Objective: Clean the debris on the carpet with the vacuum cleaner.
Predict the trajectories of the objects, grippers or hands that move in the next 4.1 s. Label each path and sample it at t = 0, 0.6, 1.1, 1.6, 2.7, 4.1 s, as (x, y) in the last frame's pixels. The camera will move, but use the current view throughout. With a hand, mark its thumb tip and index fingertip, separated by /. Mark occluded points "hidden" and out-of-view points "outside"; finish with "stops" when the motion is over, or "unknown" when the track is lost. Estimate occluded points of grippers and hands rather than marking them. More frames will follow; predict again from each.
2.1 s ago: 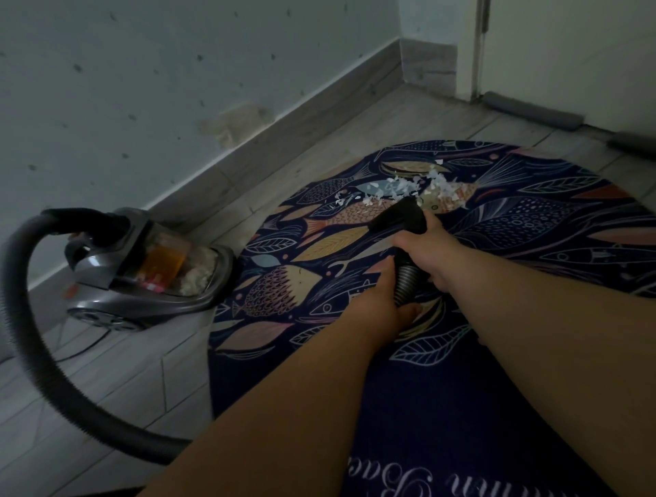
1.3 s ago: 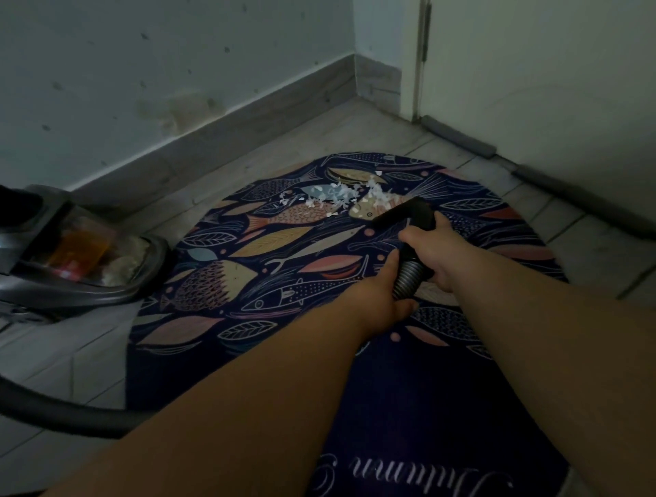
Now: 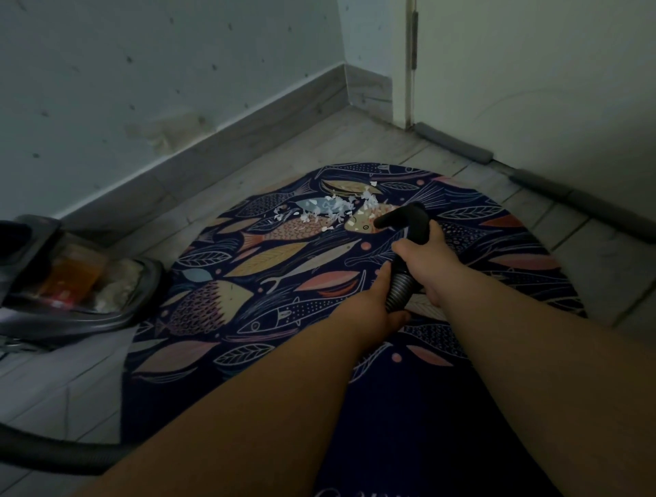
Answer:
black vacuum nozzle with hose: (414, 221) (372, 220) (347, 226) (397, 225) (448, 211) (415, 199)
left hand: (409, 313)/(384, 256) (371, 309)/(343, 258) (351, 313)/(324, 262) (397, 316)/(369, 260) (437, 300)/(413, 245) (408, 278)/(384, 232)
right hand: (392, 244)/(425, 220) (352, 244)/(383, 220) (330, 250)/(358, 225) (376, 246)/(404, 223) (427, 233)/(464, 211) (396, 217)/(430, 197)

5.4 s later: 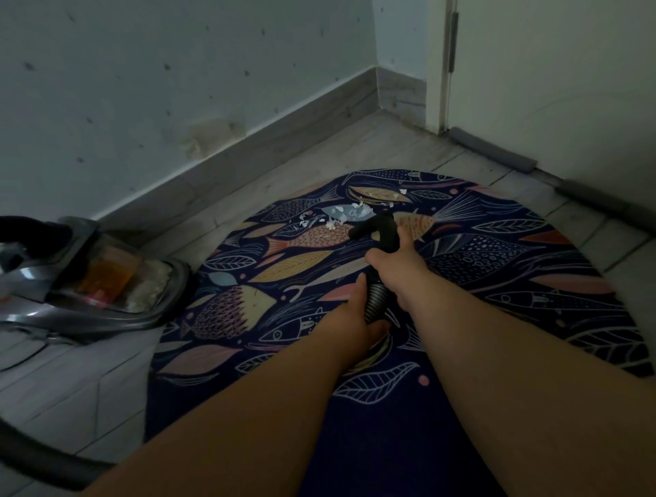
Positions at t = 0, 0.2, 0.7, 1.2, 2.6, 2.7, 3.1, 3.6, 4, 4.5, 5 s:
black vacuum nozzle with hose: (385, 229) (400, 228) (454, 211) (407, 201) (431, 179) (427, 179) (403, 185) (370, 193) (340, 197) (361, 198) (343, 208)
left hand: (389, 322)/(360, 268) (402, 321)/(374, 265) (439, 298)/(416, 247) (406, 282)/(381, 239) (428, 256)/(403, 214) (423, 255)/(399, 214) (405, 259)/(378, 220) (380, 265)/(352, 229) (354, 267)/(325, 233) (373, 271)/(343, 236) (357, 284)/(326, 251)
right hand: (368, 254)/(400, 227) (381, 250)/(414, 224) (431, 228)/(470, 209) (391, 223)/(425, 201) (414, 201)/(449, 177) (411, 203)/(445, 178) (390, 205)/(421, 182) (359, 212)/(388, 187) (325, 218)/(351, 192) (351, 220)/(380, 191) (332, 230)/(361, 202)

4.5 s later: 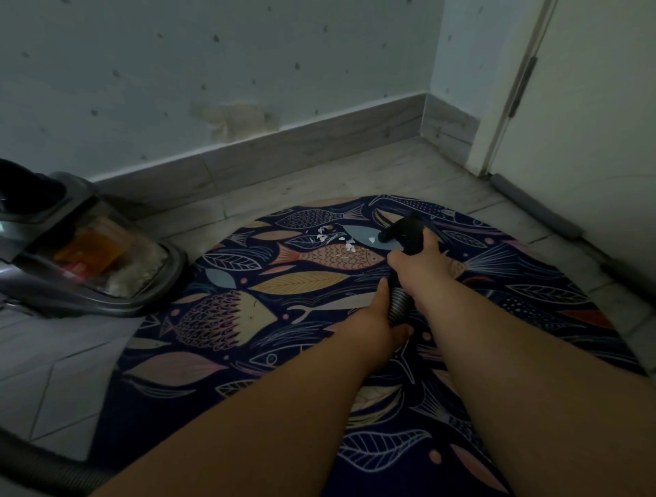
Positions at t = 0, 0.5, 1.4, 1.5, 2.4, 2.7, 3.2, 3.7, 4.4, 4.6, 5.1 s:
black vacuum nozzle with hose: (410, 233) (389, 241) (366, 254) (361, 255) (330, 240) (365, 229) (326, 228) (338, 223) (489, 220) (511, 222) (420, 204)
left hand: (413, 324)/(381, 272) (392, 335)/(359, 285) (361, 351)/(335, 293) (353, 353)/(328, 295) (330, 326)/(304, 278) (359, 317)/(336, 269) (329, 307)/(302, 264) (341, 304)/(316, 261) (468, 302)/(449, 252) (484, 303)/(466, 253) (414, 285)/(391, 236)
right hand: (392, 254)/(428, 228) (369, 262)/(405, 236) (340, 277)/(374, 251) (334, 278)/(370, 252) (315, 261)/(346, 238) (351, 250)/(386, 226) (313, 249)/(345, 221) (325, 245)/(355, 220) (468, 240)/(510, 222) (485, 243)/(524, 232) (406, 222)/(433, 208)

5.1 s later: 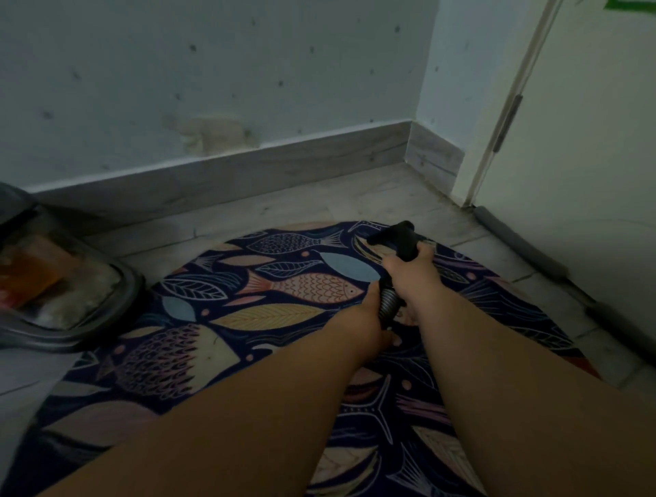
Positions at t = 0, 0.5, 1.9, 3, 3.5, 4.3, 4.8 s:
black vacuum nozzle with hose: (404, 240) (266, 237) (339, 259) (515, 318) (432, 317) (228, 322) (112, 348)
left hand: (396, 334)/(371, 274) (274, 328)/(245, 277) (334, 363)/(311, 300) (486, 448)/(461, 358) (406, 456)/(386, 362) (205, 474)/(187, 384) outside/(65, 411)
right hand: (388, 259)/(418, 243) (254, 261)/(285, 236) (328, 284)/(361, 258) (481, 336)/(529, 320) (404, 335)/(448, 314) (218, 350)/(266, 310) (107, 377)/(168, 324)

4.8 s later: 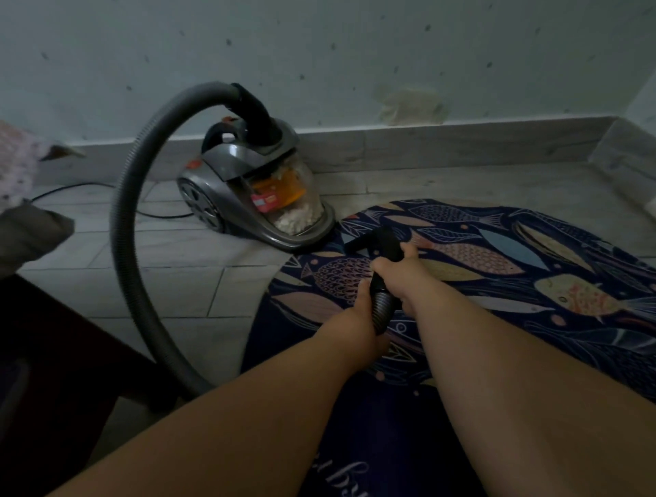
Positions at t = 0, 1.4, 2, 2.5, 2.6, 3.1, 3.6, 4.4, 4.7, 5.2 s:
black vacuum nozzle with hose: (386, 244) (617, 295) outside outside outside outside outside outside outside (544, 315)
left hand: (389, 334)/(363, 272) (610, 406)/(575, 321) outside outside outside outside outside outside outside (506, 439)/(487, 348)
right hand: (372, 263)/(401, 243) (583, 310)/(616, 300) outside outside outside outside outside outside outside (515, 335)/(560, 319)

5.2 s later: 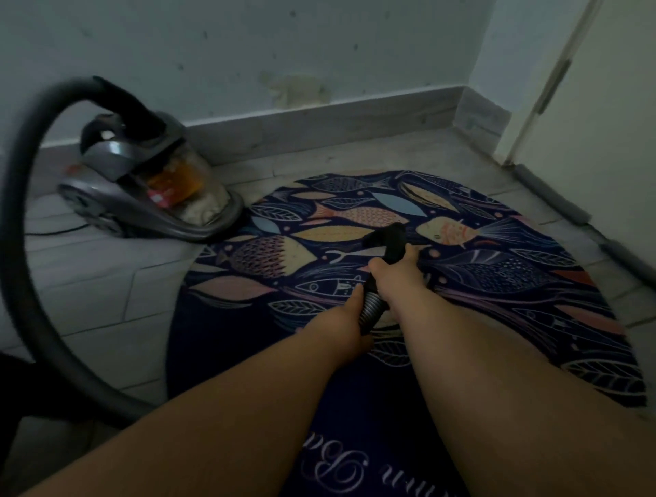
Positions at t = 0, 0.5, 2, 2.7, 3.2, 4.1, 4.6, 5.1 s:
black vacuum nozzle with hose: (393, 241) (275, 242) (405, 271) (598, 315) outside (518, 302) (401, 286) (290, 287)
left hand: (374, 337)/(357, 276) (272, 342)/(249, 285) (391, 385)/(377, 307) (548, 421)/(542, 336) (609, 465)/(609, 375) (479, 408)/(463, 327) (386, 396)/(362, 326) (293, 397)/(262, 331)
right hand: (377, 262)/(412, 244) (262, 267)/(296, 243) (387, 292)/(417, 273) (564, 330)/(612, 322) (644, 372)/outside (485, 316)/(534, 303) (378, 311)/(416, 285) (274, 312)/(313, 278)

